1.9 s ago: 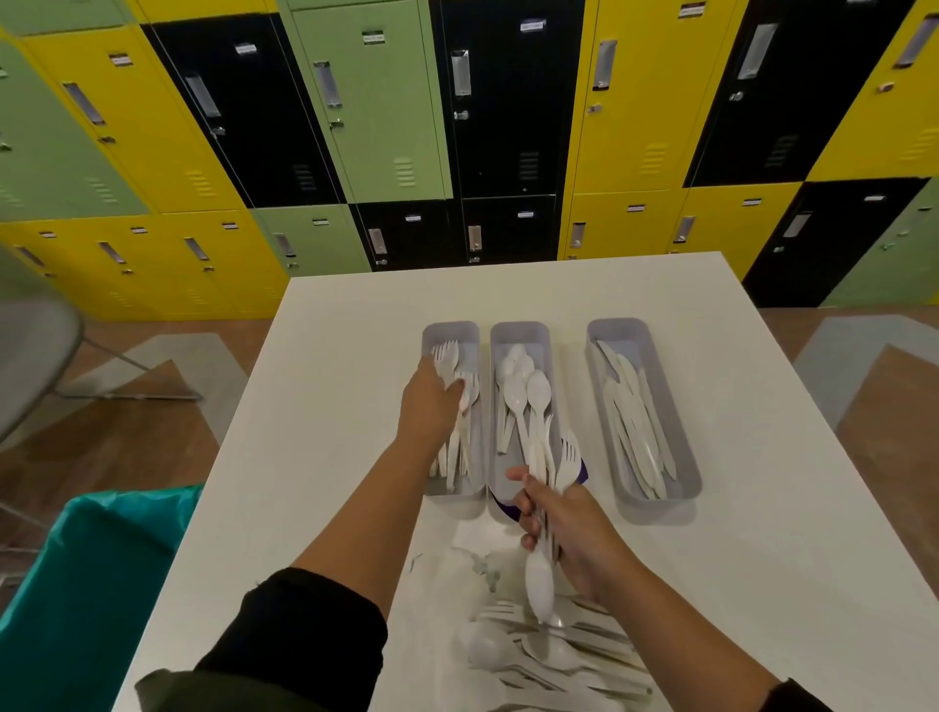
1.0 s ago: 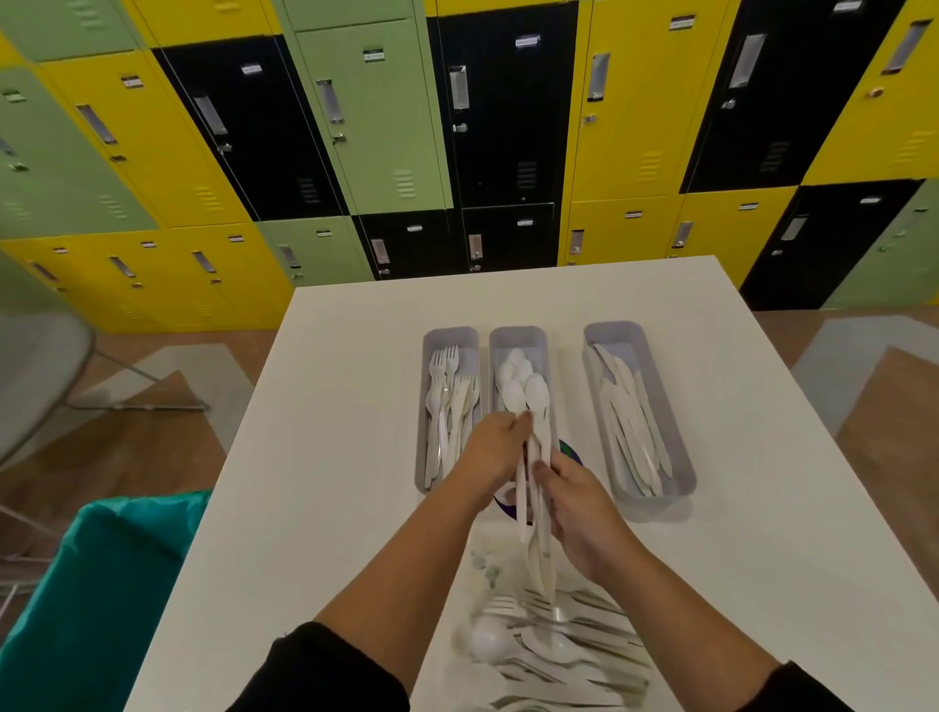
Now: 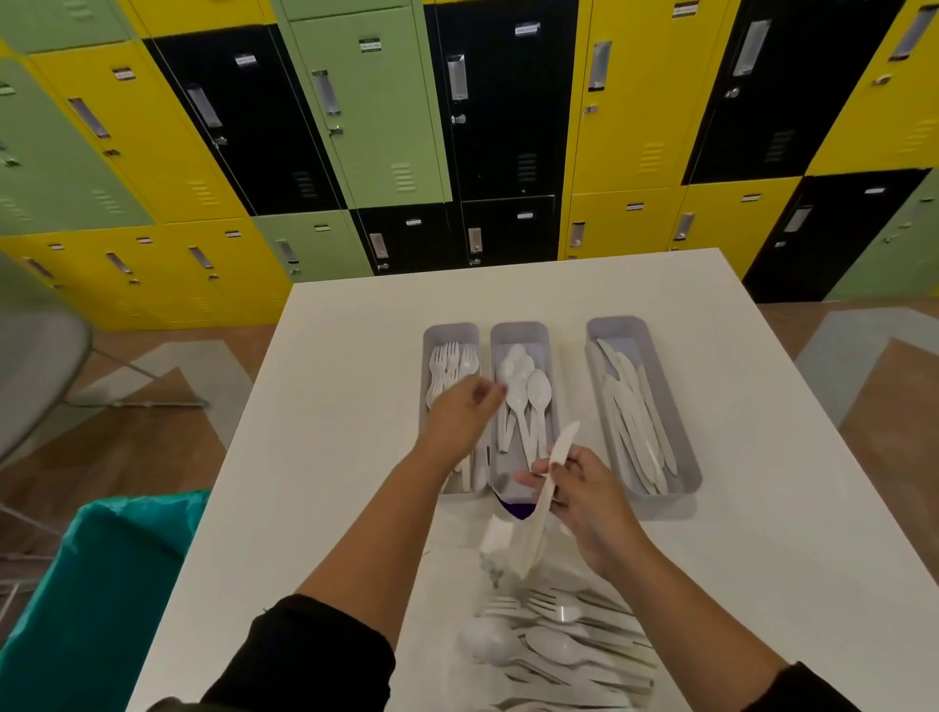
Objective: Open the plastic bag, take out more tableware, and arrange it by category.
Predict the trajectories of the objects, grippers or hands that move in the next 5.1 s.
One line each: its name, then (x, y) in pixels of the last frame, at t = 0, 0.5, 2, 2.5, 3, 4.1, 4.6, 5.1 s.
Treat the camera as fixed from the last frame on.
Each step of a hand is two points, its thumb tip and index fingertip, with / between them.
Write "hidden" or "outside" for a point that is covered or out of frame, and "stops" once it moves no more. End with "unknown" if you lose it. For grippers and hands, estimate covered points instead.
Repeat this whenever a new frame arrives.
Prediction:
gray knife tray: (643, 408) (643, 408) (636, 402) (617, 404) (622, 407) stops
small bunch of white cutlery: (543, 499) (573, 464) hidden hidden hidden hidden hidden hidden
left hand: (504, 382)/(497, 391) (522, 483)/(529, 477) (567, 454)/(554, 408) (568, 408)/(553, 431) (580, 433)/(555, 393) (531, 627)/(523, 564) (526, 597)/(518, 557) (501, 562)/(517, 553)
right hand: (551, 461)/(538, 448) (596, 441)/(589, 429) (597, 454)/(603, 405) (581, 445)/(581, 416) (582, 455)/(588, 415) (528, 707)/(550, 574) (533, 698)/(552, 588) (524, 690)/(540, 596)

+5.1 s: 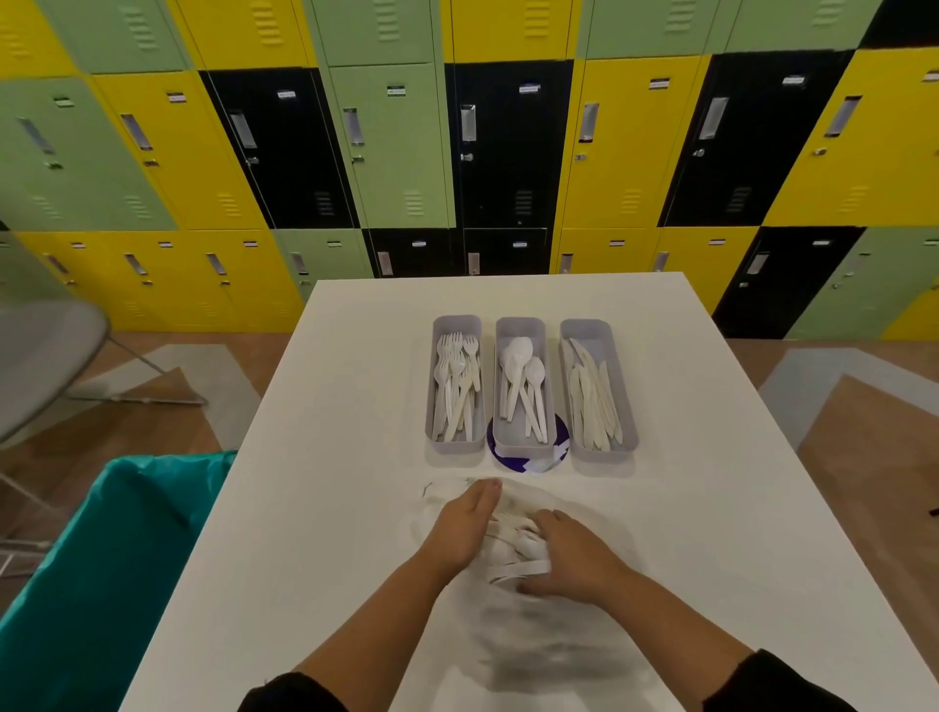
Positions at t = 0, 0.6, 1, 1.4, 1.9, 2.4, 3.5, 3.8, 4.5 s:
bunch of white forks and spoons: (516, 546) (522, 527) (560, 469) (559, 457) (566, 460) (555, 444) (558, 431) (558, 433) (566, 442)
white plastic fork: hidden hidden hidden (517, 403) (483, 407) hidden hidden hidden hidden
left hand: (495, 481)/(508, 482) (457, 450)/(503, 484) (526, 431)/(550, 455) (536, 409)/(545, 433) (487, 388)/(500, 395) (559, 387)/(547, 404) (471, 371)/(487, 376) (470, 354)/(460, 348) (516, 351)/(530, 370)
right hand: (510, 584)/(525, 521) (529, 556)/(528, 533) (533, 476)/(533, 478) (525, 457)/(520, 444) (542, 431)/(533, 429) (535, 409)/(526, 399) (539, 414)/(540, 404) (538, 416)/(537, 406) (550, 407)/(542, 404)

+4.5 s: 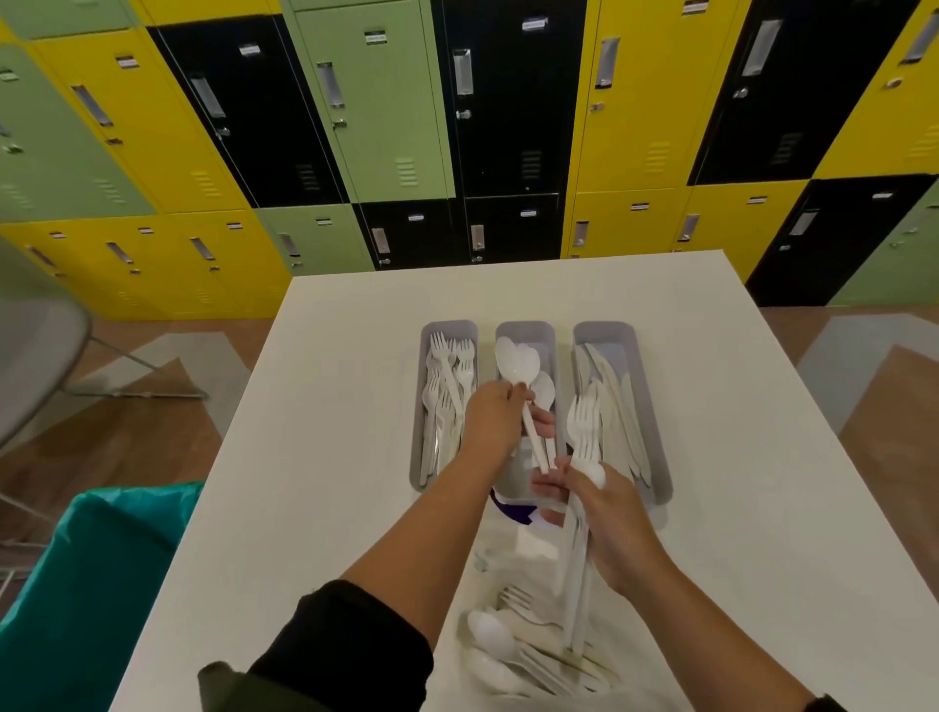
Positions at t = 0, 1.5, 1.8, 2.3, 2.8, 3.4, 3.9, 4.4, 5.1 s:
bunch of white forks and spoons: (582, 506) (554, 541) (580, 480) (555, 437) hidden hidden hidden hidden hidden
white plastic spoon: hidden hidden hidden hidden (561, 453) (526, 410) hidden hidden hidden
left hand: (517, 382)/(535, 404) (502, 381)/(492, 378) (586, 512)/(584, 467) (559, 447)/(569, 474) (455, 399)/(443, 380) (489, 433)/(490, 392) (526, 579)/(522, 572) outside/(523, 592) (495, 708)/(502, 599)
right hand: (561, 459)/(550, 453) (546, 458)/(538, 445) (592, 412)/(574, 411) (556, 436)/(543, 431) (561, 452)/(542, 435) (526, 445)/(523, 407) (535, 613)/(517, 576) outside/(543, 626) outside/(556, 640)

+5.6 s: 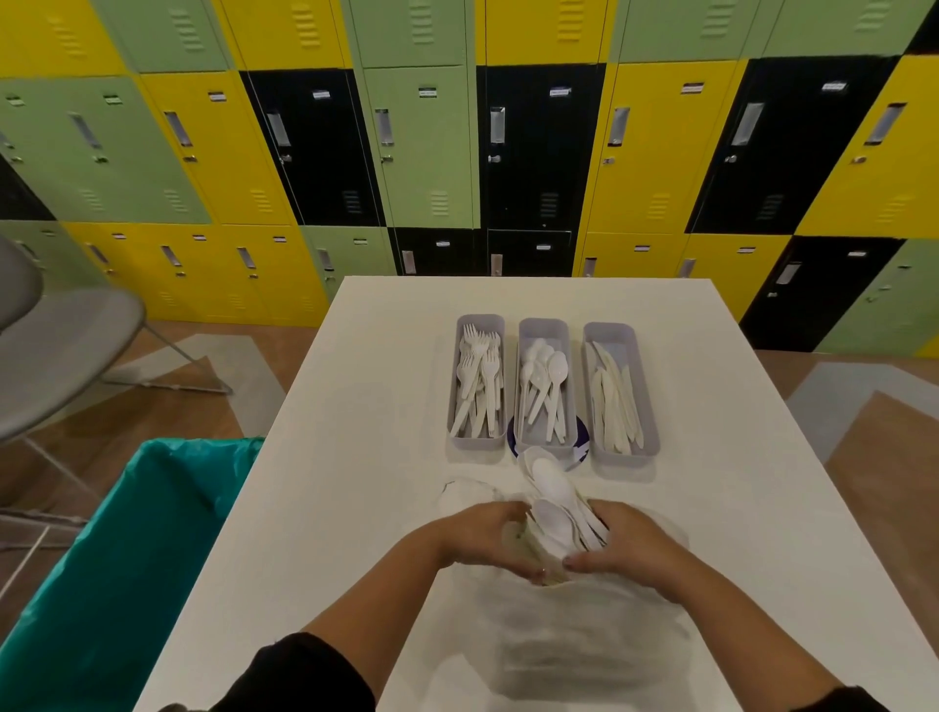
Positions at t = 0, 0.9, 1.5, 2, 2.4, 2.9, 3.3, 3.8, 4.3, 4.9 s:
bunch of white spoons and knives: (560, 514) (591, 474) (590, 431) (595, 423) (605, 422) (609, 418) (604, 412) (602, 403) (606, 394) (591, 417)
left hand: (544, 570)/(545, 516) (565, 520)/(544, 520) (582, 448)/(597, 459) (551, 420)/(569, 432) (533, 396)/(554, 409) (560, 396)/(545, 382) (588, 394)/(586, 405) (549, 394)/(562, 394) (583, 343)/(579, 347) (519, 358)/(537, 364)
right hand: (559, 565)/(560, 525) (564, 495)/(555, 501) (574, 426)/(561, 420) (578, 409)/(569, 411) (587, 413)/(583, 409) (590, 408)/(589, 400) (586, 400)/(579, 389) (575, 404)/(569, 400) (592, 394)/(581, 405) (582, 405)/(565, 410)

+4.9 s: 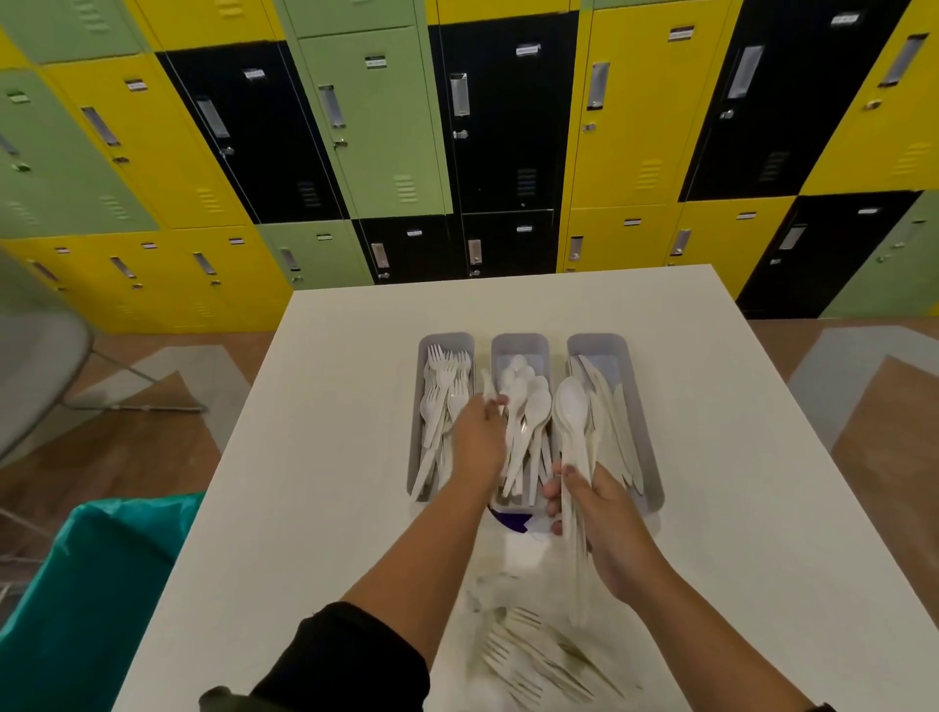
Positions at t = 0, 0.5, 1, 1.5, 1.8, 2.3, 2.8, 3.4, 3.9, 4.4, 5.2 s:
bunch of white spoons and knives: (577, 477) (563, 479) (560, 481) (577, 482) (582, 490) (566, 478) (591, 501) (590, 489) (583, 487) (610, 438) hidden
white plastic spoon: hidden hidden hidden hidden hidden hidden (493, 372) (525, 371) (526, 367) (526, 367) hidden
left hand: (486, 402)/(510, 406) (521, 391)/(510, 396) (549, 440)/(543, 457) (548, 443)/(563, 449) (522, 401)/(536, 418) (556, 417)/(563, 432) (492, 373)/(505, 377) (522, 360)/(515, 354) (567, 410)/(573, 424) (594, 439)/(613, 447) (577, 526)/(571, 524)
right hand: (565, 463)/(545, 468) (548, 460)/(533, 466) (554, 459)/(534, 460) (552, 463)/(545, 456) (567, 467)/(556, 462) (552, 465)/(538, 470) (571, 477)/(552, 485) (576, 459)/(561, 453) (565, 459)/(555, 436) (606, 448)/(580, 437) (574, 515)/(564, 494)

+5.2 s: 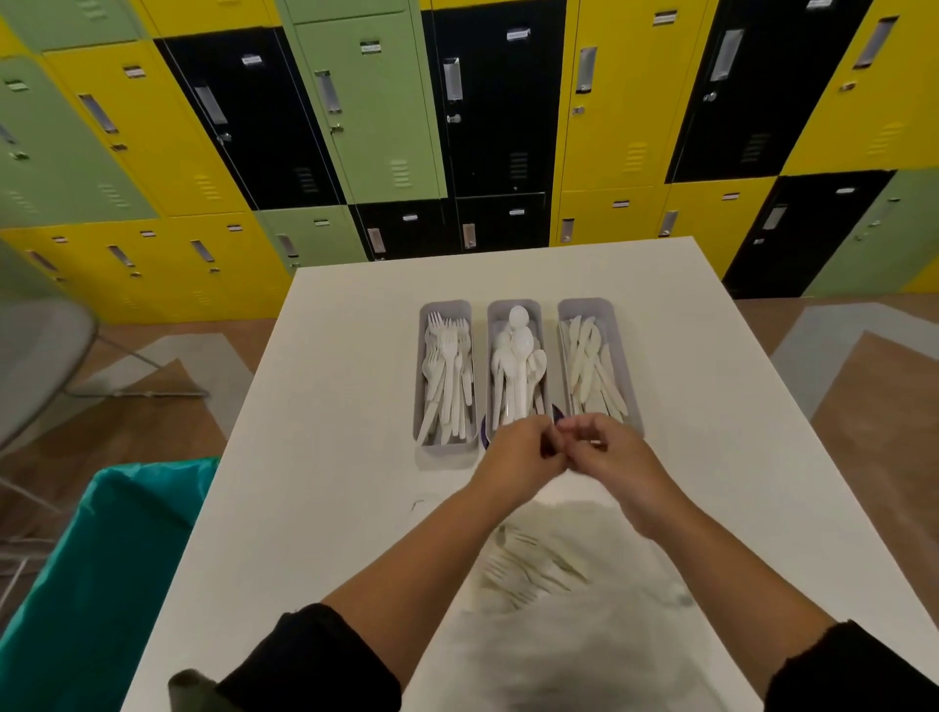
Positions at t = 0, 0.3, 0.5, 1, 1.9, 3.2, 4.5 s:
bunch of mixed white cutlery: hidden hidden (543, 580) (526, 583) (515, 577) (603, 502) (585, 424)
left hand: (567, 453)/(561, 451) (539, 583)/(545, 540) (542, 625)/(536, 519) (538, 635)/(517, 509) (520, 622)/(501, 502) (551, 468)/(574, 506) (549, 372)/(557, 396)
right hand: (564, 444)/(556, 427) (550, 564)/(541, 534) (532, 621)/(550, 524) (527, 619)/(529, 521) (529, 612)/(522, 542) (572, 491)/(561, 478) (558, 407)/(553, 391)

